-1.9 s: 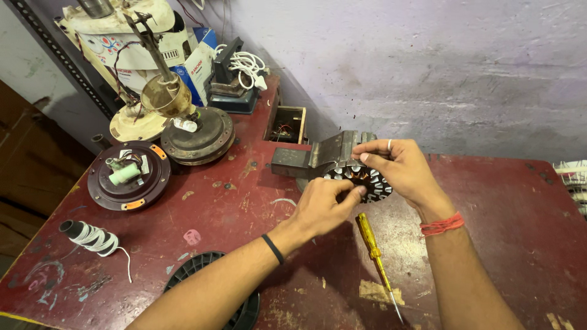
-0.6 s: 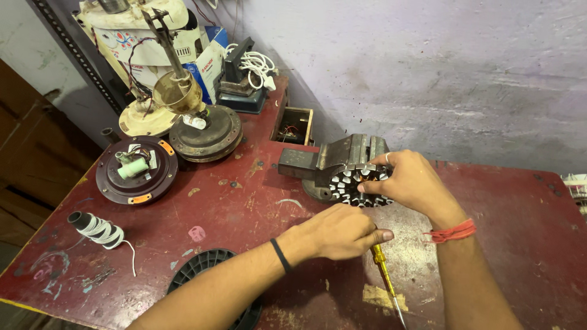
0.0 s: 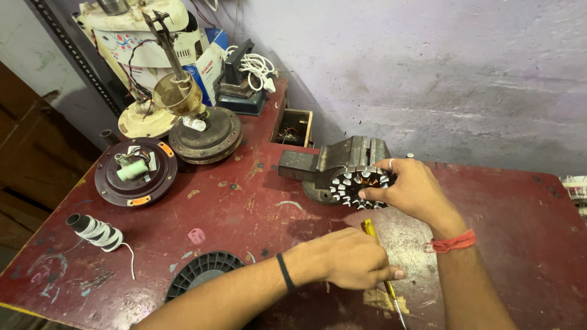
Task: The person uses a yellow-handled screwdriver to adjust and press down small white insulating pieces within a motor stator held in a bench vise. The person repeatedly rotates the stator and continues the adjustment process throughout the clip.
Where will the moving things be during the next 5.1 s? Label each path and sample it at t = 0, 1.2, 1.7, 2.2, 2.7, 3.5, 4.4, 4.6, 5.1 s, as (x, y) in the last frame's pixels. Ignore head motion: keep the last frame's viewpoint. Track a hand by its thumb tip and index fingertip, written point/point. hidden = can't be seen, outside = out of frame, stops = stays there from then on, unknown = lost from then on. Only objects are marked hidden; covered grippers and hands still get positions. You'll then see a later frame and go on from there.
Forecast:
thin copper wire strand: (383, 252) (374, 220) (371, 222) (383, 241) (374, 200) (367, 176) (363, 186) (364, 190) (375, 222)
left hand: (403, 277)/(360, 278) (385, 231)/(353, 244) (380, 232)/(355, 247) (395, 268)/(371, 273) (361, 207)/(372, 199) (359, 185)/(359, 182) (362, 188)/(357, 201) (364, 191)/(361, 204) (386, 240)/(381, 244)
right hand: (363, 195)/(372, 180) (371, 185)/(368, 173) (375, 194)/(374, 176) (394, 183)/(396, 181) (384, 233)/(379, 227) (382, 169)/(378, 162) (369, 185)/(366, 163) (368, 188)/(366, 167) (368, 198)/(370, 176)

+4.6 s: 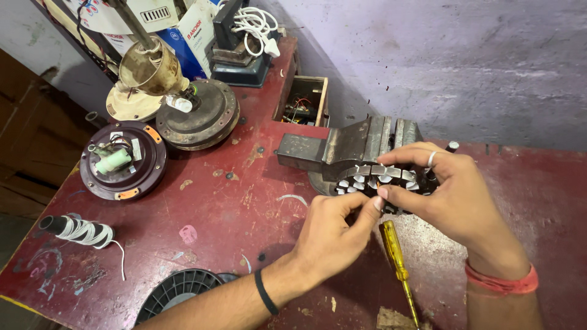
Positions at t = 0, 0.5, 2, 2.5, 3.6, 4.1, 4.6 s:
thin copper wire strand: (380, 196) (393, 241) (389, 261) (390, 262) (391, 196) (381, 211) (375, 207)
left hand: (379, 199)/(375, 215) (407, 269)/(400, 271) (380, 299)/(390, 317) (377, 302)/(395, 318) (378, 206)/(380, 201) (378, 213)/(378, 206) (374, 203)/(367, 204)
right hand: (385, 192)/(384, 163) (385, 205)/(391, 174) (395, 187)/(395, 153) (398, 189)/(413, 157) (410, 194)/(404, 180) (386, 244)/(377, 219) (346, 324)/(329, 282)

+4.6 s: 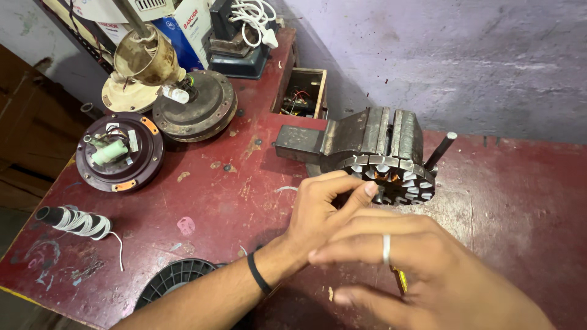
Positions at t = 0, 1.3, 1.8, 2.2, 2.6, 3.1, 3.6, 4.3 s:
black plastic spool of copper wire: (186, 299) (186, 299) (199, 284) (164, 278) (214, 302) (208, 299) stops
thin copper wire strand: (376, 191) hidden hidden hidden hidden hidden (400, 207) (385, 161)
left hand: (375, 187)/(368, 190) (276, 271)/(290, 183) outside/(149, 233) (194, 295)/(138, 222) (249, 329)/(200, 246) (330, 212)/(356, 174) (389, 203)/(388, 192) (374, 173)/(367, 181)
right hand: (347, 302)/(331, 262) (278, 312)/(258, 294) (327, 326)/(328, 321) (401, 329)/(401, 320) outside (382, 243)/(397, 215) (408, 226)/(400, 216) (406, 151)/(399, 141)

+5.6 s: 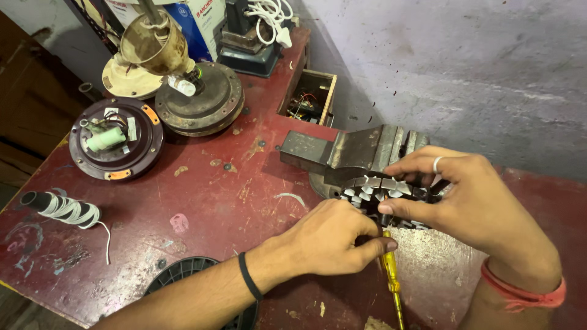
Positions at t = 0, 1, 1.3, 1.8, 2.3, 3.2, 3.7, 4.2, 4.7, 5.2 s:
thin copper wire strand: (383, 229) (378, 267) (378, 268) (375, 266) (371, 267) (391, 249) (383, 225) (396, 233) (394, 195) (389, 199)
left hand: (391, 248)/(365, 250) (379, 302)/(354, 295) (378, 309)/(352, 306) (366, 324)/(337, 316) (363, 321)/(338, 315) (390, 274)/(385, 267) (372, 245)/(365, 246) (394, 233)/(394, 225) (381, 205)/(379, 200) (381, 201)/(380, 200)
right hand: (384, 210)/(386, 174) (386, 209)/(401, 188) (380, 211)/(392, 183) (386, 209)/(391, 170) (383, 200)/(397, 175) (417, 225)/(427, 217) (393, 223)/(408, 227) (406, 252)/(397, 244) (421, 174)/(420, 158) (410, 193)/(411, 169)

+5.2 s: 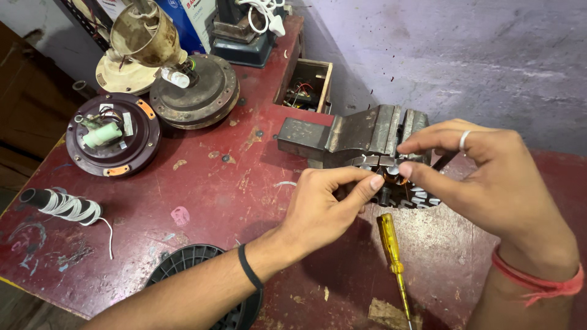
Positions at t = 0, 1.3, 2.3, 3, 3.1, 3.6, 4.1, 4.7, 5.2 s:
thin copper wire strand: (387, 178) (387, 248) (378, 265) (366, 252) (365, 237) (360, 238) (400, 214) (349, 223) (359, 211)
left hand: (378, 180)/(379, 180) (389, 286)/(394, 294) (359, 329)/outside (334, 323)/(330, 325) (327, 314)/(323, 316) (340, 296)/(334, 293) (350, 173)/(348, 154) (385, 183)/(390, 145) (380, 185)/(385, 142)
right hand: (408, 171)/(408, 147) (380, 196)/(393, 168) (377, 192)/(393, 165) (378, 187)/(394, 166) (382, 187)/(393, 167) (387, 185)/(390, 163) (433, 229)/(429, 224) (362, 229)/(358, 223) (327, 327)/(328, 312)

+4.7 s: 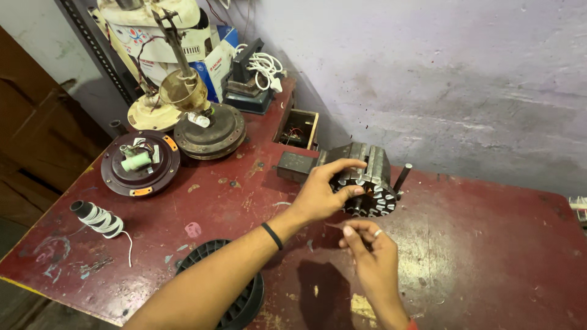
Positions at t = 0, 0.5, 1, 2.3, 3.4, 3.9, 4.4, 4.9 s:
thin copper wire strand: (338, 226) (345, 216) (352, 205) (354, 212) (383, 187) (378, 183) (382, 192) (372, 202)
left hand: (361, 192)/(363, 166) (357, 192)/(359, 163) (354, 193)/(354, 164) (333, 196)/(357, 190) (334, 197)/(365, 182) (334, 192)/(363, 168) (344, 188)/(360, 173) (355, 192)/(360, 175)
right hand: (347, 230)/(344, 227) (322, 322)/(322, 311) (350, 210)/(355, 204) (346, 224)/(345, 224) (392, 186)/(388, 196) (388, 183)/(387, 187) (390, 197)/(388, 204) (377, 209)/(376, 216)

